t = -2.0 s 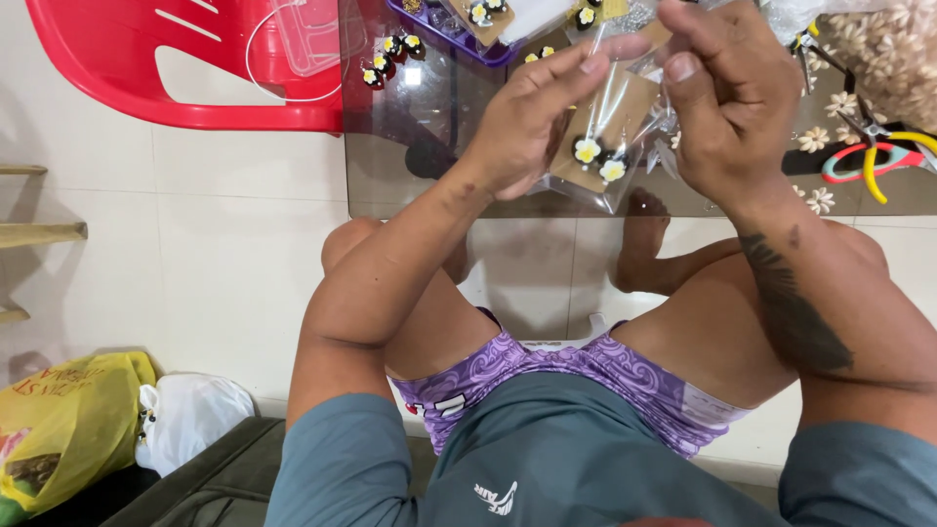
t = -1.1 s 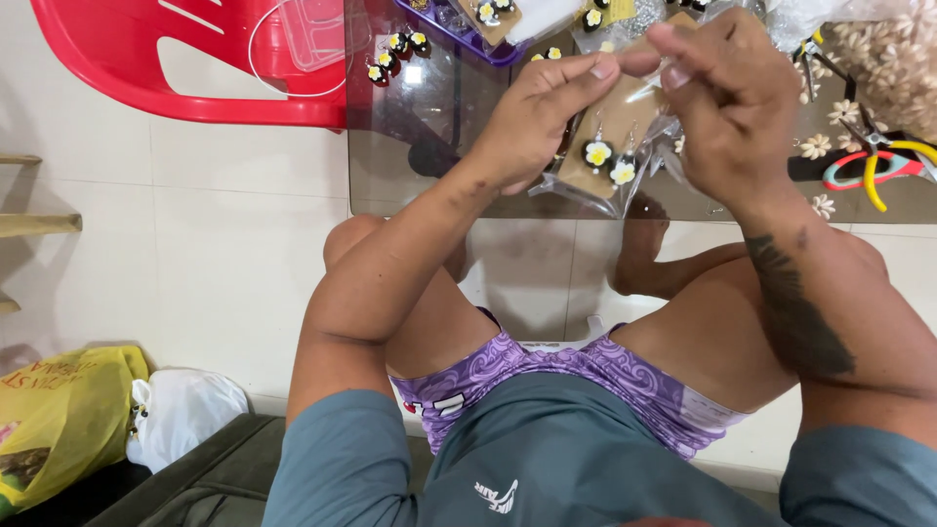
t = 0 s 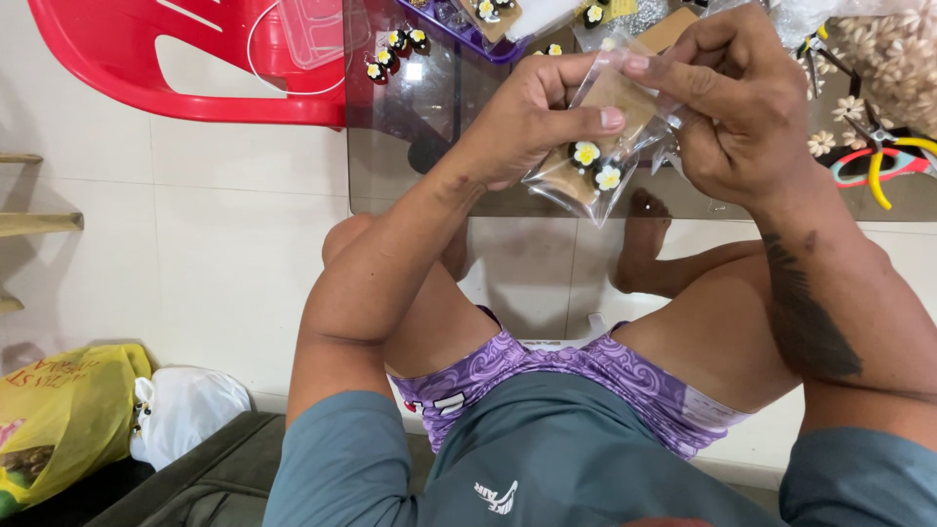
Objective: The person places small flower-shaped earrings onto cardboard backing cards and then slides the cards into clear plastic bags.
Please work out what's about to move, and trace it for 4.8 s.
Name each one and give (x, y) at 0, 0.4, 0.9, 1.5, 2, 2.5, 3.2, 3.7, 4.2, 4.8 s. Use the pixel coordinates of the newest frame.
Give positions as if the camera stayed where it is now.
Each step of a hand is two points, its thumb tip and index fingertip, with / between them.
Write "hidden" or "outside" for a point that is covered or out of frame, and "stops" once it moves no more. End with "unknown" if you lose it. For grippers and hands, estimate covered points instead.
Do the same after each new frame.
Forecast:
clear bag with carded flower earrings: (603, 139) (602, 140) (599, 137) (592, 118) (594, 132) (593, 136) (484, 22) hidden hidden hidden
left hand: (628, 122)/(647, 95) (626, 126)/(644, 98) (622, 124)/(648, 78) (609, 70)/(639, 61) (617, 71)/(637, 81) (618, 74)/(631, 78) outside/(424, 5) unknown
right hand: (697, 74)/(631, 57) (695, 75)/(630, 62) (666, 73)/(624, 69) (669, 94)/(668, 56) (624, 114)/(642, 123) (615, 113)/(634, 129) (694, 31)/(689, 50) (701, 47)/(700, 55) outside outside

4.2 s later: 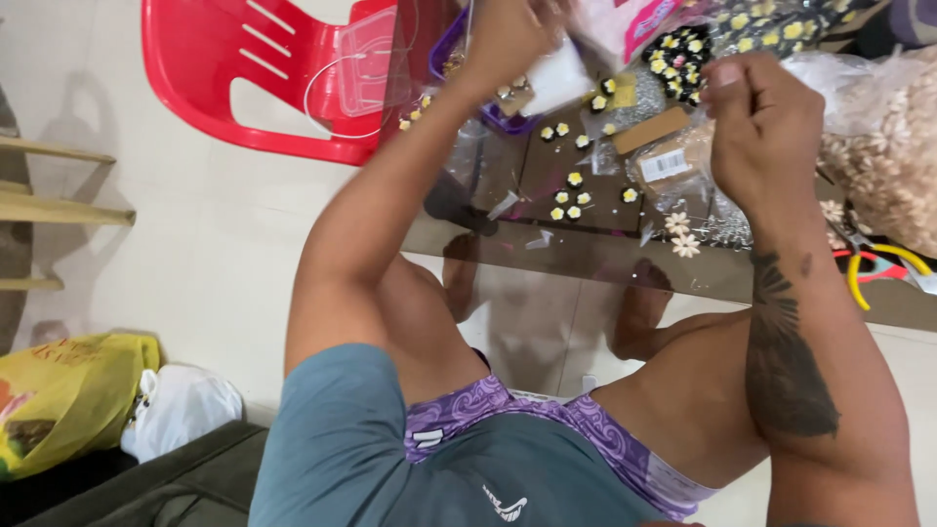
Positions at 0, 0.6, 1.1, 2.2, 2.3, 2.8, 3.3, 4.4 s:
brown cardboard backing card: (650, 130) (650, 130) hidden (522, 146) (506, 146) (346, 132) (361, 106) (488, 119)
black bead flower earring: (432, 101) (432, 101) (432, 101) (432, 101) (432, 101) hidden hidden (575, 160)
left hand: (548, 23)/(563, 16) (600, 240)/(576, 246) (613, 201)/(615, 205) (509, 175)/(507, 125) (494, 167)/(495, 124) (332, 105)/(330, 113) (348, 88)/(346, 81) (484, 117)/(508, 111)
right hand: (728, 61)/(704, 78) (746, 79)/(760, 101) (607, 101)/(590, 114) (544, 129)/(545, 116) (528, 131)/(526, 119) (469, 123)/(471, 116) (397, 108)/(404, 95) (549, 169)/(545, 154)

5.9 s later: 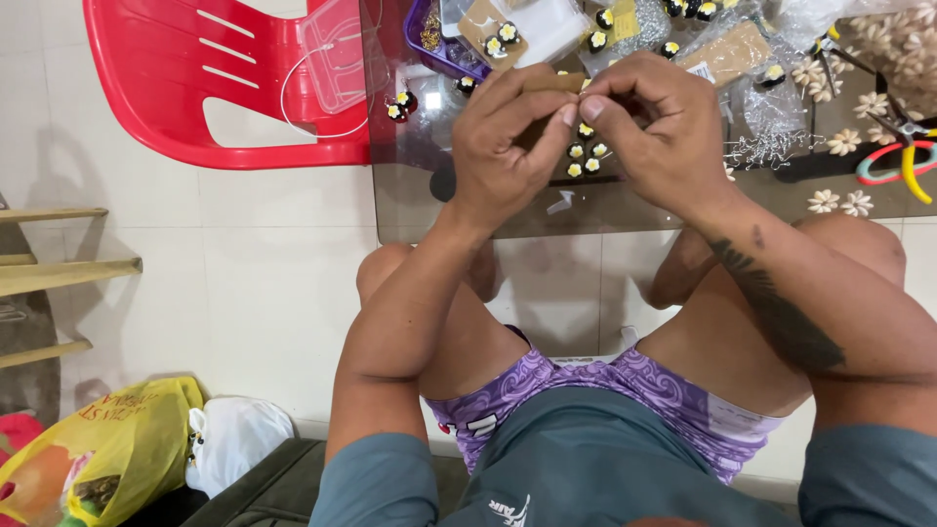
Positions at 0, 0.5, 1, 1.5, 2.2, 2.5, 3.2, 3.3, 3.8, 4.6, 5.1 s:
brown cardboard backing card: (556, 85) (566, 108) (578, 97) (563, 88) (399, 75) (393, 68) (466, 51) (513, 65) (564, 94) (561, 102) (563, 80)
black bead flower earring: (589, 88) (584, 101) (580, 114) (576, 127) (400, 97) (376, 114) (455, 114) (501, 121) (574, 137) (577, 148) (576, 127)
black bead flower earring: (467, 85) (467, 85) (467, 85) (467, 85) hidden hidden (611, 80) (625, 82) hidden hidden hidden
left hand: (571, 102)/(575, 108) (569, 111)/(534, 32) (583, 116)/(571, 66) (559, 108)/(558, 73) (392, 62)/(387, 67) (394, 68)/(387, 64) (467, 67)/(473, 64) (506, 77)/(509, 55) (559, 110)/(567, 89) (552, 113)/(559, 85) (557, 109)/(576, 89)
right hand: (590, 98)/(589, 106) (611, 87)/(614, 106) (615, 86)/(616, 103) (590, 91)/(592, 112) (476, 117)/(486, 113) (477, 59)/(444, 48) (572, 57)/(574, 79) (594, 50)/(597, 73) (595, 85)/(612, 102) (626, 80)/(631, 96) (617, 84)/(617, 88)

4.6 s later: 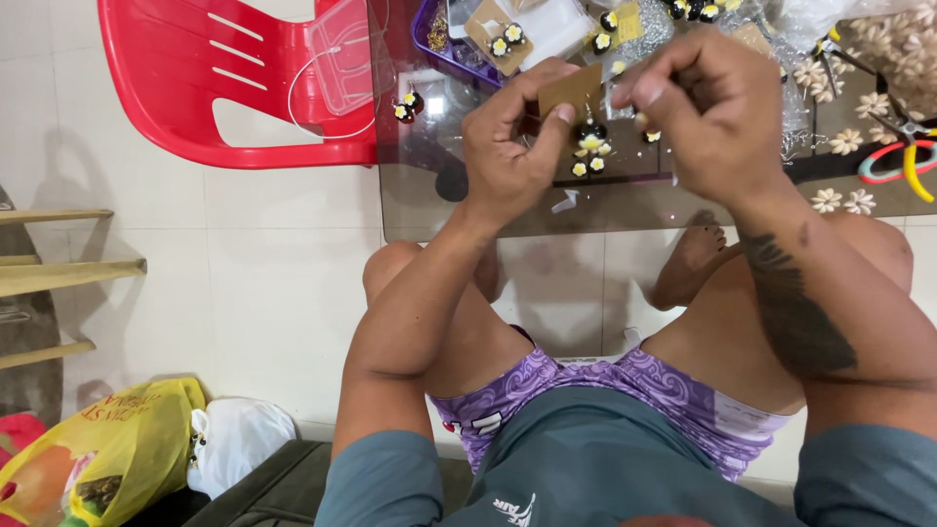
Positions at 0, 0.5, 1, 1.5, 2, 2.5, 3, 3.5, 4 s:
brown cardboard backing card: (571, 97) (574, 75) (575, 81) (587, 95) (586, 95) (587, 88) (589, 85) (599, 78) (599, 81)
black bead flower earring: (590, 138) (588, 117) hidden hidden hidden hidden hidden hidden hidden
black bead flower earring: hidden hidden hidden (609, 128) (607, 127) (596, 121) (586, 131) (585, 128) (580, 124)
left hand: (563, 108)/(570, 80) (567, 104)/(586, 84) (584, 106)/(588, 97) (572, 112)/(556, 40) (578, 109)/(557, 42) (572, 99)/(574, 82) (568, 99)/(569, 82) (580, 106)/(583, 84) (585, 108)/(587, 86)
right hand: (636, 75)/(641, 91) (626, 80)/(626, 84) (598, 99)/(601, 103) (619, 96)/(622, 111) (630, 82)/(615, 80) (619, 92)/(613, 86) (610, 88)/(607, 87) (614, 83)/(611, 87) (616, 85)/(616, 91)

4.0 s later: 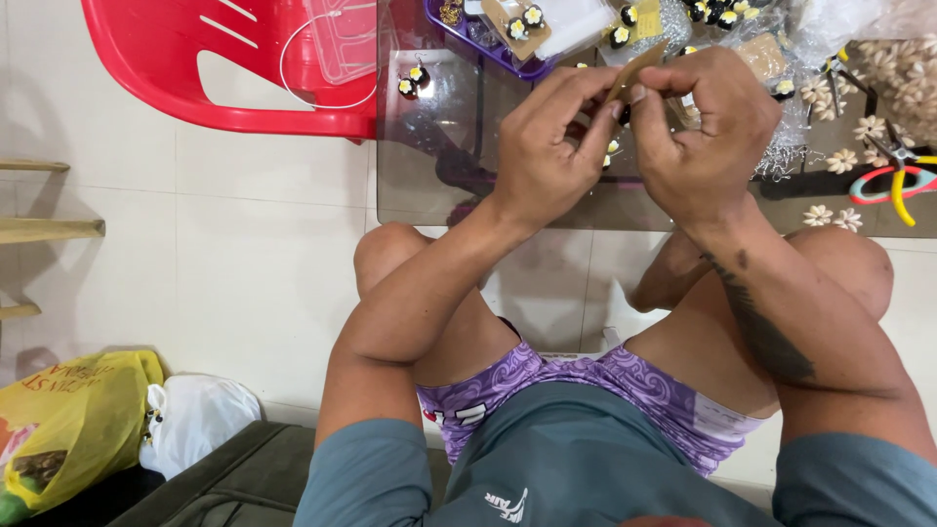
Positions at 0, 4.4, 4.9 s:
brown cardboard backing card: (634, 73) hidden (712, 70)
black bead flower earring: (624, 114) hidden (708, 118)
empty clear plastic bag: hidden (620, 8) (673, 38)
left hand: (616, 100)/(623, 77) (611, 6)/(615, 15) (643, 42)/(643, 30)

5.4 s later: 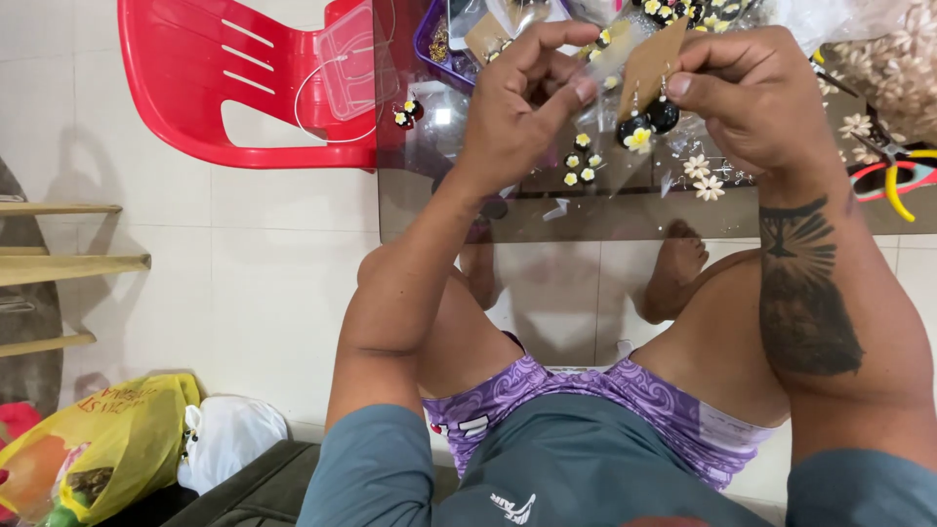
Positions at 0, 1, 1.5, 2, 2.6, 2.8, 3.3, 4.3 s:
brown cardboard backing card: (651, 70) (700, 29) (705, 39) (695, 52) (682, 38) (666, 38) (644, 45) (650, 38)
black bead flower earring: (635, 135) (680, 72) (690, 83) (684, 98) (665, 75) (642, 80) (625, 88) (632, 61)
black bead flower earring: (662, 116) (709, 62) (718, 70) (711, 82) (697, 65) (673, 74) (656, 82) (663, 62)
empty clear plastic bag: (597, 73) (617, 90) (616, 91) (597, 94) (600, 145) (607, 138) (605, 147) (615, 143)
left hand: (593, 85)/(594, 39) (591, 93)/(606, 71) (604, 98)/(605, 63) (590, 88)/(567, 106) (595, 101)/(618, 74) (585, 107)/(615, 99) (584, 115)/(603, 123) (595, 117)/(607, 122)
right hand: (665, 87)/(665, 81) (719, 42)/(716, 44) (723, 40)/(722, 42) (712, 54)/(703, 54) (708, 37)/(710, 43) (684, 48)/(683, 44) (665, 57)/(661, 61) (677, 40)/(672, 51)

